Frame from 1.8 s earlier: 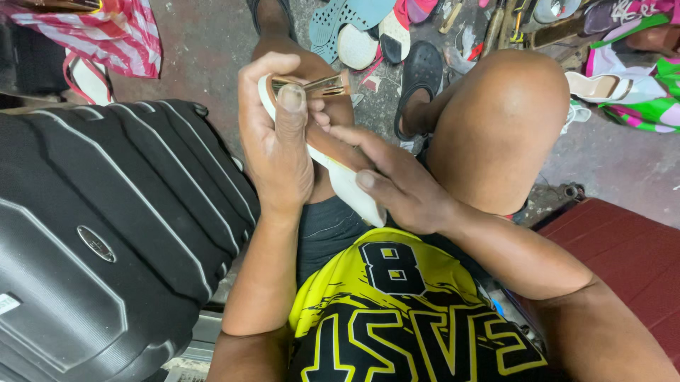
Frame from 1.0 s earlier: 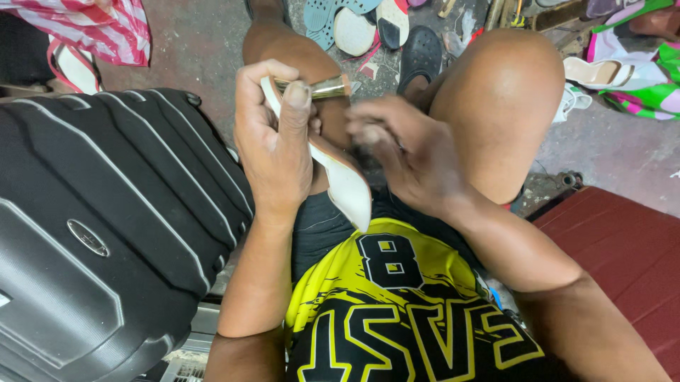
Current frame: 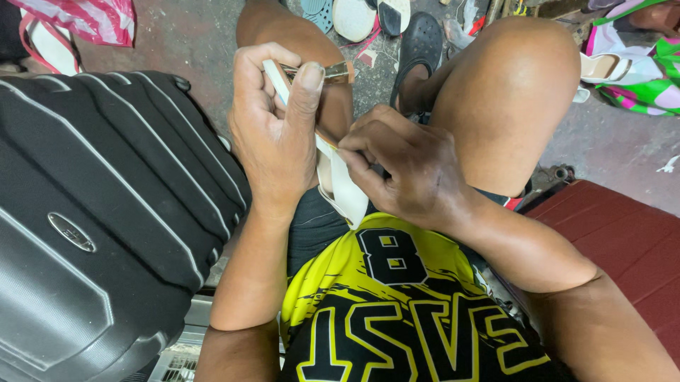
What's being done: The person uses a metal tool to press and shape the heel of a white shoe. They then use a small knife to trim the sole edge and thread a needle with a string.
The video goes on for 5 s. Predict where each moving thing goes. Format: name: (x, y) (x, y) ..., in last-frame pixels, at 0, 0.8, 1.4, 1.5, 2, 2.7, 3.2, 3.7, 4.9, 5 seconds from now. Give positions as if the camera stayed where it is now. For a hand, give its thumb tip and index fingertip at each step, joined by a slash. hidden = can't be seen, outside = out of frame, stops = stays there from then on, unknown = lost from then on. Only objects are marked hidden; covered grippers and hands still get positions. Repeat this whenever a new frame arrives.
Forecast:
white shoe with gold heel: (324, 146) (302, 154) (312, 148) (323, 131) (317, 138) (306, 151) (305, 147) (306, 145) (309, 153) (317, 154)
left hand: (314, 67)/(294, 72) (256, 92)/(281, 82) (221, 148)/(237, 69) (253, 126)/(269, 114) (305, 170)/(306, 162) (297, 172)/(294, 177) (299, 170)/(294, 175) (301, 174)/(292, 178) (308, 156)/(294, 140) (315, 158)/(301, 144)
right hand: (347, 147)/(353, 147) (398, 130)/(400, 155) (336, 226)/(350, 126) (342, 214)/(366, 112) (335, 218)/(354, 121) (322, 207)/(324, 139) (323, 194)/(325, 139) (315, 160)/(323, 128) (325, 177)/(324, 134) (327, 187)/(326, 148)

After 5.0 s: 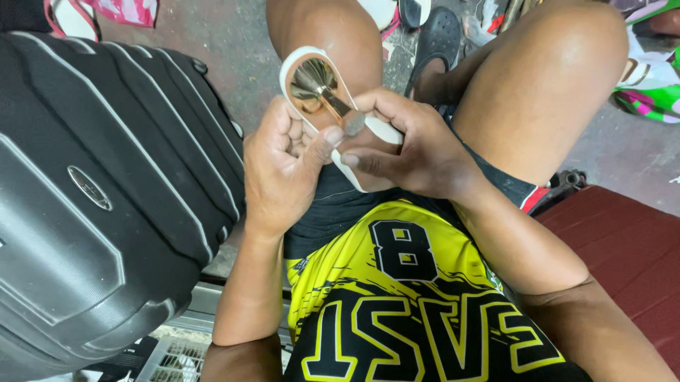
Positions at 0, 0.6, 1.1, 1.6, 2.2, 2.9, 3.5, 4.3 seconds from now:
white shoe with gold heel: (340, 125) (367, 152) (406, 149) (381, 132) (379, 136) (372, 140) (388, 150) (402, 179)
left hand: (339, 128)/(324, 114) (299, 122)/(318, 136) (278, 111)/(303, 125) (360, 137)/(352, 127) (300, 104)/(313, 107) (375, 142)/(366, 149) (367, 179)/(356, 137) (411, 193)/(403, 102)
right hand: (347, 162)/(349, 122) (365, 180)/(339, 127) (432, 164)/(401, 161) (383, 157)/(359, 80) (384, 154)/(351, 106) (374, 170)/(357, 117) (391, 183)/(366, 125) (424, 189)/(385, 148)

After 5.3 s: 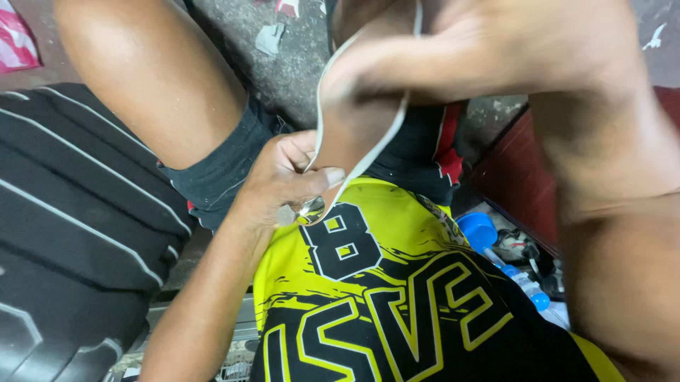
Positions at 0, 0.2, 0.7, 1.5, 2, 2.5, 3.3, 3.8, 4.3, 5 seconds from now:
white shoe with gold heel: (356, 117) (299, 75) (185, 15) outside outside outside outside outside outside outside
left hand: (335, 179)/(350, 149) (293, 147)/(311, 105) (214, 121)/(226, 60) (25, 81)/outside outside outside outside outside outside outside
right hand: (336, 92)/(372, 26) outside outside outside outside outside outside outside outside outside

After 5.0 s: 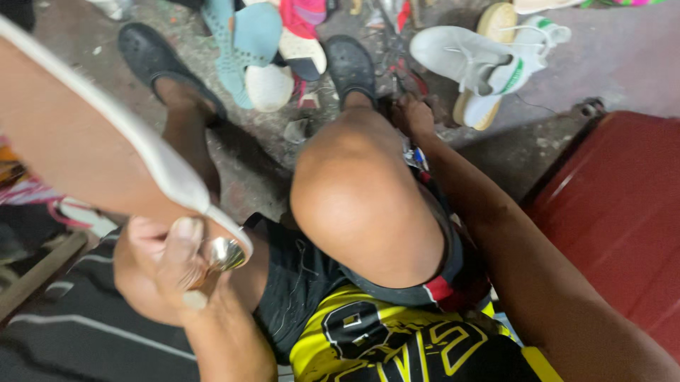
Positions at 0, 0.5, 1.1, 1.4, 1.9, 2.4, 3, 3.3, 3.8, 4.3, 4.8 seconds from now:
white shoe with gold heel: (117, 159) (134, 158) (192, 292) (232, 352) (272, 361) (283, 314) (249, 333) (235, 358) (256, 331) (269, 326) (268, 352)
awl with wooden handle: hidden hidden (427, 374) outside outside outside (389, 376) (369, 380) (365, 371) (385, 348) (368, 354)
left hand: (183, 226)/(188, 212) (195, 206)/(180, 172) (268, 323)/(243, 295) (295, 364)/(275, 334) (324, 369)/(316, 340) (327, 342)/(319, 317) (306, 361)/(299, 322) (303, 361)/(291, 328) (292, 350)/(290, 321) (296, 358)/(298, 318) (316, 378)/(306, 320)
right hand: (370, 85)/(390, 81) (355, 100)/(367, 102) (384, 376)/(379, 339) outside outside outside outside/(370, 359) outside/(341, 358) outside/(352, 357) (373, 352)/(369, 346) outside/(339, 361)

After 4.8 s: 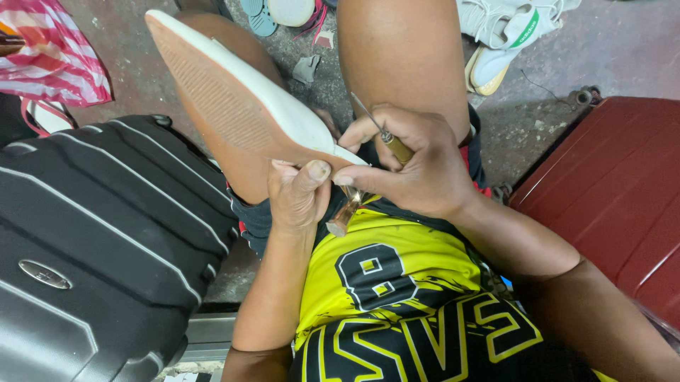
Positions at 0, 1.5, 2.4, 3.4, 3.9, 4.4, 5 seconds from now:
white shoe with gold heel: (271, 125) (305, 120) (265, 120) (325, 237) (374, 248) (346, 183) (333, 197)
awl with wooden handle: (386, 136) (367, 110) (359, 136) (398, 227) (403, 226) (402, 213) (401, 201)
left hand: (321, 168)/(314, 126) (324, 160)/(333, 130) (299, 157)/(296, 128) (329, 263)/(190, 216) (396, 283)/(377, 220) (320, 182)/(328, 169) (300, 193)/(312, 182)
right hand: (342, 181)/(351, 147) (350, 123)/(351, 130) (323, 175)/(329, 155) (405, 244)/(392, 234) (415, 243)/(399, 225) (514, 198)/(550, 162) (361, 225)/(396, 215)

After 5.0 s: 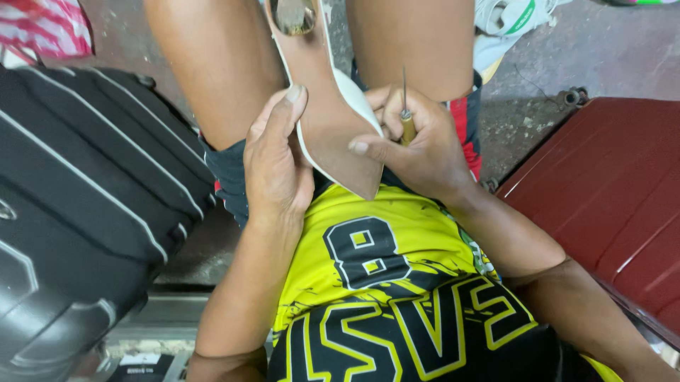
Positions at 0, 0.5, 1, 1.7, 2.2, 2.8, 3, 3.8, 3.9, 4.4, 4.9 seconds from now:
white shoe with gold heel: (327, 106) (314, 87) (296, 85) (318, 113) (318, 82) (295, 60) (297, 57) (276, 54) (272, 51) (270, 47) (278, 57)
awl with wooden handle: (406, 114) (395, 85) (380, 86) (382, 108) (383, 121) (336, 106) (337, 103) (307, 53) (297, 46) (295, 100) (307, 58)
left hand: (289, 98)/(303, 91) (235, 111)/(278, 60) (286, 174)/(302, 80) (321, 186)/(327, 122) (346, 148)/(332, 103) (280, 77)/(289, 81) (286, 76)/(291, 85) (267, 68)/(277, 86) stops
right hand: (357, 143)/(398, 131) (356, 105)/(384, 110) (349, 113)/(380, 115) (398, 136)/(395, 130) (358, 150)/(362, 95) (322, 146)/(316, 78) (323, 146)/(317, 78) (292, 74)/(300, 39) (286, 61)/(293, 29) (302, 96)/(306, 85) (320, 64)/(316, 44)

